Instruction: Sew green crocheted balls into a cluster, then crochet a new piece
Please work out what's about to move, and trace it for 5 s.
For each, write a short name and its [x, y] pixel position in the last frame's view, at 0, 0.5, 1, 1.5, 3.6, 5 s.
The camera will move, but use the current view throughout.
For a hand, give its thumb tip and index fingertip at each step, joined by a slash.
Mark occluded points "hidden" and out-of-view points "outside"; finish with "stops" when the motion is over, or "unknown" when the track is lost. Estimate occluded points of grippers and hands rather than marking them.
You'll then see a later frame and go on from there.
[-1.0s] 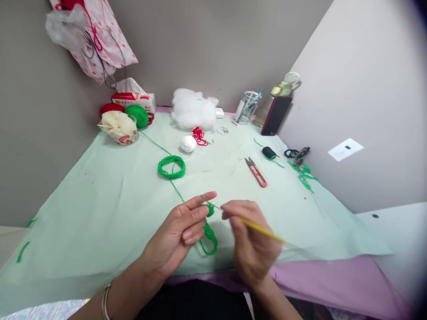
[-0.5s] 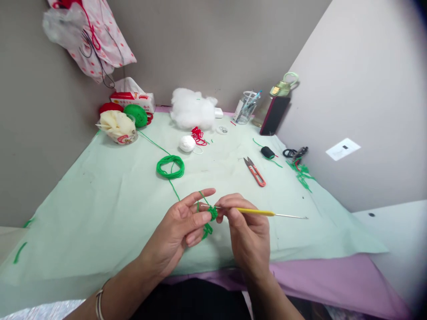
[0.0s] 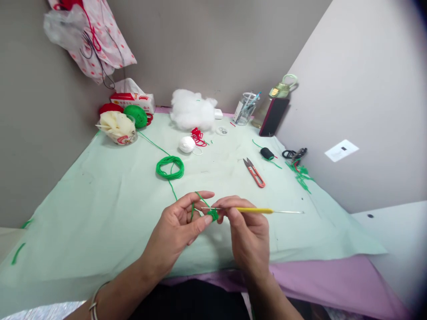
yellow-handled crochet hook: [254, 210] [255, 248] [256, 215] [262, 233] [258, 202] [251, 205]
small green crochet piece with working yarn: [213, 215] [209, 215] [211, 216] [210, 216] [229, 210] [212, 218]
left hand: [217, 214]/[215, 194] [212, 213]/[210, 194] [215, 212]/[213, 193] [212, 212]/[209, 193] [213, 295]/[226, 267] [216, 212]/[217, 194]
right hand: [228, 207]/[219, 206] [223, 228]/[212, 219] [228, 210]/[218, 210] [228, 223]/[216, 215] [242, 199]/[235, 200] [235, 205]/[226, 208]

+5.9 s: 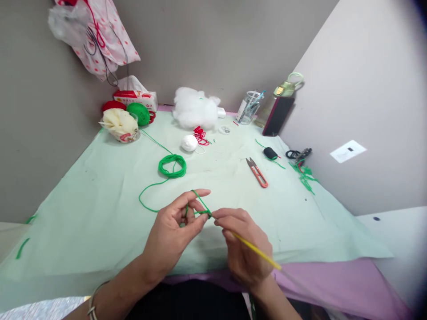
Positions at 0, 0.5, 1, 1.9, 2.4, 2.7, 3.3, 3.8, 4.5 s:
yellow-handled crochet hook: [256, 250] [242, 267] [256, 228] [256, 208] [261, 229] [262, 220] [255, 214] [256, 211] [255, 206]
small green crochet piece with working yarn: [208, 214] [209, 213] [213, 216] [218, 212] [215, 214] [217, 215] [214, 214] stops
left hand: [210, 213]/[209, 194] [215, 213]/[209, 190] [220, 214]/[217, 193] [215, 207]/[214, 200] [208, 201]/[222, 200] [217, 212]/[220, 200] [218, 211]/[212, 188] [216, 210]/[217, 191] [215, 212]/[214, 192]
right hand: [223, 231]/[212, 225] [216, 229]/[206, 218] [225, 218]/[215, 214] [236, 204]/[230, 204] [231, 216]/[224, 214] [235, 213]/[228, 211] [230, 210]/[224, 208] [236, 207]/[228, 206] [236, 205]/[226, 207]

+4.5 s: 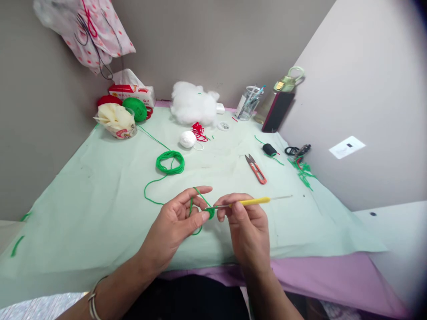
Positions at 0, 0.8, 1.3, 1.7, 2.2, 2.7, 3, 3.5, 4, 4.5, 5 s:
yellow-handled crochet hook: [254, 202] [262, 231] [241, 256] [256, 212] [262, 207] [261, 238] [228, 260] [228, 249] [256, 206] [247, 257] [259, 211]
small green crochet piece with working yarn: [210, 212] [207, 212] [210, 212] [208, 210] [208, 212] [209, 209] [210, 210] [209, 204] [210, 211] stops
right hand: [234, 201]/[224, 203] [229, 221]/[219, 217] [221, 223]/[209, 216] [228, 206]/[218, 203] [239, 206]/[227, 206] [228, 221]/[218, 216] [216, 222]/[203, 215] [215, 218]/[206, 209] [231, 204]/[221, 202] [218, 229]/[208, 220] [234, 207]/[222, 207]

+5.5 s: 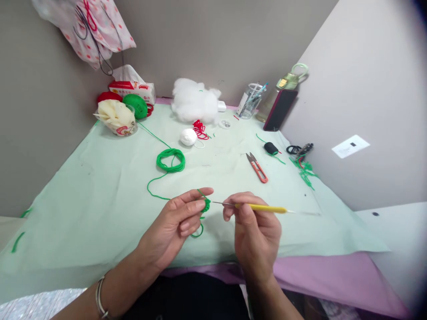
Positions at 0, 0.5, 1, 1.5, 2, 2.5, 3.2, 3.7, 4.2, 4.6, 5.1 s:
yellow-handled crochet hook: [265, 209] [254, 201] [266, 231] [267, 228] [263, 240] [238, 262] [267, 217] [259, 207] [267, 235] [255, 251] [257, 219]
small green crochet piece with working yarn: [206, 205] [211, 211] [210, 211] [210, 213] [210, 212] [212, 210] [207, 207] [213, 212] stops
left hand: [209, 201]/[214, 192] [213, 208]/[214, 192] [213, 211]/[213, 193] [213, 207]/[213, 194] [213, 209]/[212, 195] [214, 206]/[216, 189] [212, 203]/[216, 192] [216, 211]/[216, 192] [213, 210]/[214, 194] [213, 209]/[210, 191] [217, 208]/[217, 192]
right hand: [237, 205]/[229, 201] [234, 201]/[224, 202] [234, 221]/[224, 213] [235, 219]/[223, 213] [232, 224]/[218, 218] [220, 226]/[208, 217] [238, 209]/[229, 204] [235, 205]/[226, 204] [234, 222]/[222, 216] [226, 226]/[213, 218] [231, 210]/[219, 209]

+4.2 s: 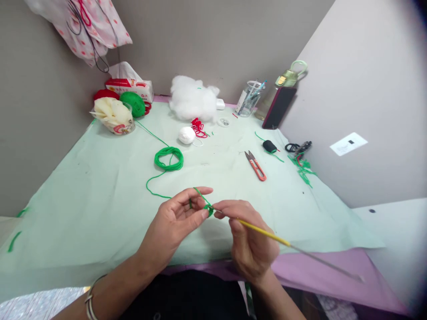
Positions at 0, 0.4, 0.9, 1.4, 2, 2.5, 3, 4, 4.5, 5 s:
yellow-handled crochet hook: [264, 233] [253, 248] [255, 216] [262, 216] [265, 221] [261, 230] [267, 217] [245, 244] [257, 216] [257, 205]
left hand: [211, 208]/[212, 192] [211, 207]/[208, 189] [215, 206]/[215, 190] [211, 204]/[215, 190] [212, 203]/[210, 183] [218, 205]/[212, 181] [213, 206]/[211, 183] [217, 204]/[221, 190] [217, 208]/[217, 191] [215, 209]/[219, 195]
right hand: [232, 219]/[219, 214] [224, 224]/[211, 216] [229, 208]/[217, 207] [234, 206]/[224, 203] [234, 212]/[226, 209] [231, 215]/[222, 210] [238, 213]/[225, 207] [222, 218]/[214, 209] [229, 209]/[221, 206] [237, 204]/[227, 205]

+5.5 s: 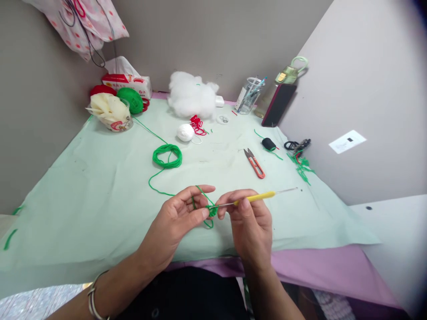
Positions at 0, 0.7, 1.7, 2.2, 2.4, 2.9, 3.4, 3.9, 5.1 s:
yellow-handled crochet hook: [258, 197] [250, 247] [258, 208] [265, 210] [258, 212] [268, 209] [238, 255] [232, 248] [260, 249]
right hand: [241, 198]/[229, 201] [219, 223]/[210, 214] [232, 204]/[221, 201] [240, 205]/[230, 202] [232, 206]/[222, 203] [243, 206]/[231, 204] [220, 220]/[211, 212] [216, 215]/[207, 208] [228, 224]/[218, 216]

